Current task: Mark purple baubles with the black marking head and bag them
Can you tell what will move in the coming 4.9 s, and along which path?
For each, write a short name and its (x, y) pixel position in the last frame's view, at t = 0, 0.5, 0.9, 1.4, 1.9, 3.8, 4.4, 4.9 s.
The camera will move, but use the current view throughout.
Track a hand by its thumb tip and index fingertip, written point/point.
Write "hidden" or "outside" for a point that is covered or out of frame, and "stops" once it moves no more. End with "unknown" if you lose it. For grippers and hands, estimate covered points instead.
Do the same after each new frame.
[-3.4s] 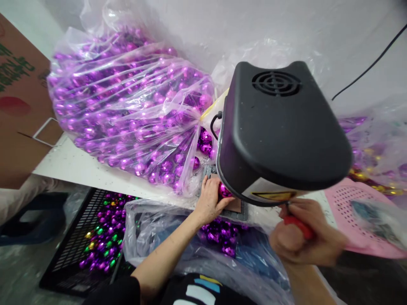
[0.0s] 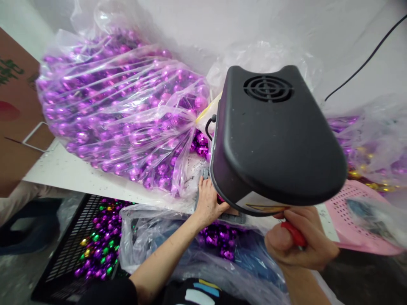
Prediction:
red-handled press lever: (294, 235) (283, 229) (343, 175) (351, 177) (349, 176) (347, 171) (345, 172) (340, 171)
shiny purple bauble: hidden hidden hidden hidden hidden (177, 167) (178, 166) (141, 174)
left hand: (231, 198)/(227, 184) (232, 197)/(228, 184) (230, 197)/(225, 186) (179, 205)/(161, 188) (164, 186)/(158, 176) (173, 181)/(177, 178) (180, 175)/(183, 163) (131, 168)/(150, 170)
right hand: (269, 218)/(270, 213) (259, 213)/(261, 214) (341, 177)/(305, 168) (353, 159)/(306, 161) (343, 155)/(305, 160) (344, 156)/(308, 163) (347, 156)/(310, 163) (340, 151)/(309, 160)

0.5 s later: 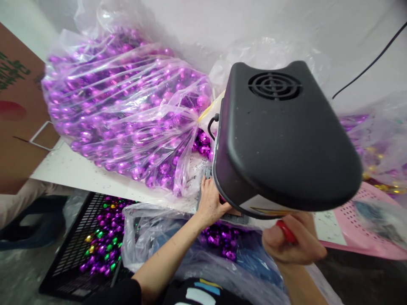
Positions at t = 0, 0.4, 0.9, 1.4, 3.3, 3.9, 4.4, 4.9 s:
red-handled press lever: (287, 231) (354, 177) (364, 180) (361, 178) (359, 174) (357, 174) (351, 173) (360, 176)
shiny purple bauble: hidden hidden hidden hidden (179, 166) (180, 166) (143, 173) hidden
left hand: (235, 198)/(230, 184) (233, 198)/(227, 186) (181, 205)/(163, 188) (166, 185)/(160, 175) (175, 180)/(179, 177) (181, 174)/(185, 162) (133, 167)/(152, 170) (77, 209)/(66, 211)
right hand: (263, 214)/(264, 216) (353, 180)/(312, 170) (367, 161)/(313, 162) (355, 156)/(313, 161) (356, 158)/(315, 164) (360, 158)/(318, 164) (352, 152)/(317, 161) (364, 152)/(316, 160)

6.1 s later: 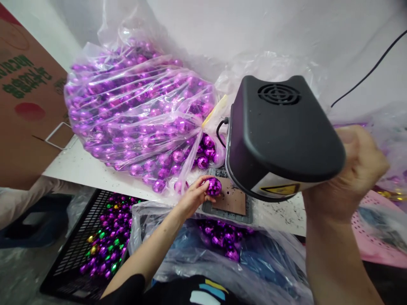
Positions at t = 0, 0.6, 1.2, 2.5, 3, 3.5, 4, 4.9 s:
red-handled press lever: (351, 151) (353, 148) (354, 149) hidden hidden (335, 212) (359, 164) (355, 147)
shiny purple bauble: (214, 187) (227, 191) (231, 192) (230, 193) (229, 196) (229, 196) hidden hidden
left hand: (212, 183)/(215, 178) (230, 197)/(227, 184) (239, 196)/(234, 184) (238, 199)/(235, 187) (238, 200)/(236, 187) (237, 199)/(234, 186) (238, 235)/(233, 202) (223, 185)/(222, 177)

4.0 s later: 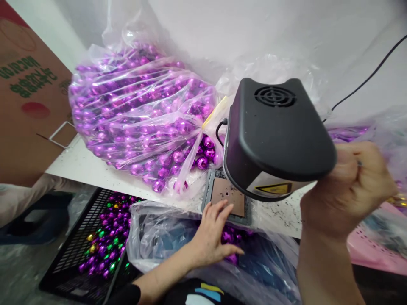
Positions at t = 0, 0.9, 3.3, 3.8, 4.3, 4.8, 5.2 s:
red-handled press lever: (353, 165) (349, 149) (331, 196) (353, 164) (346, 148) stops
shiny purple bauble: hidden (221, 185) (230, 193) hidden hidden hidden hidden
shiny purple bauble: hidden (194, 171) (194, 171) (194, 171) (207, 178) (221, 186) (228, 195)
left hand: (236, 236)/(231, 203) (222, 186)/(221, 178) (237, 200)/(233, 186) (219, 209)/(221, 187) unknown
right hand: (343, 147)/(314, 159) (334, 128)/(310, 146) (310, 189)/(296, 185) (345, 143)/(314, 153) (327, 131)/(312, 144) (337, 129)/(313, 143) (340, 129)/(312, 142)

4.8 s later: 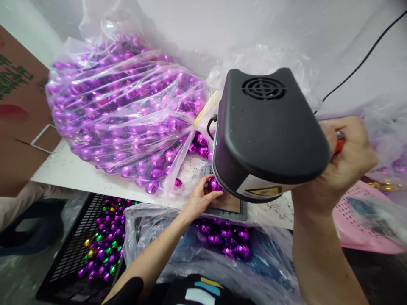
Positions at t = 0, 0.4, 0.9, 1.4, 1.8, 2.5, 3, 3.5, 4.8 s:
red-handled press lever: (338, 142) (337, 143) (310, 192) (292, 224) (287, 222) (343, 152) (342, 152) (340, 150) (338, 145)
shiny purple bauble: (215, 185) (223, 192) (224, 192) (223, 193) (223, 193) (220, 207) hidden hidden hidden
shiny purple bauble: (176, 183) (176, 183) (176, 183) (176, 183) (176, 183) (176, 183) (177, 182) (187, 175) (212, 184)
left hand: (221, 190)/(216, 177) (230, 197)/(225, 183) (231, 198)/(230, 185) (230, 197)/(229, 185) (230, 197)/(229, 186) (225, 214)/(222, 197) (174, 182)/(182, 181) (191, 178)/(192, 172) (214, 187)/(212, 177)

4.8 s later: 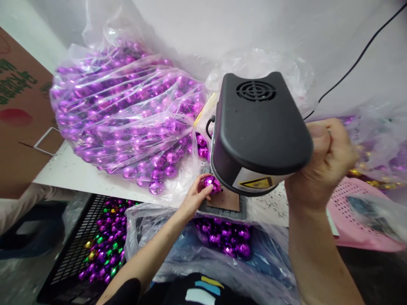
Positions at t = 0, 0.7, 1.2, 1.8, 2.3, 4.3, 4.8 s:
red-handled press lever: (326, 142) (328, 141) (326, 140) (324, 139) (326, 140) hidden (325, 168)
shiny purple bauble: (212, 184) (222, 193) (218, 187) (211, 183) (222, 195) (224, 191) hidden
left hand: (214, 186)/(212, 177) (231, 195)/(226, 181) (229, 193)/(223, 183) (219, 185)/(216, 178) (230, 195)/(227, 187) (231, 195)/(227, 183) (224, 210)/(222, 189)

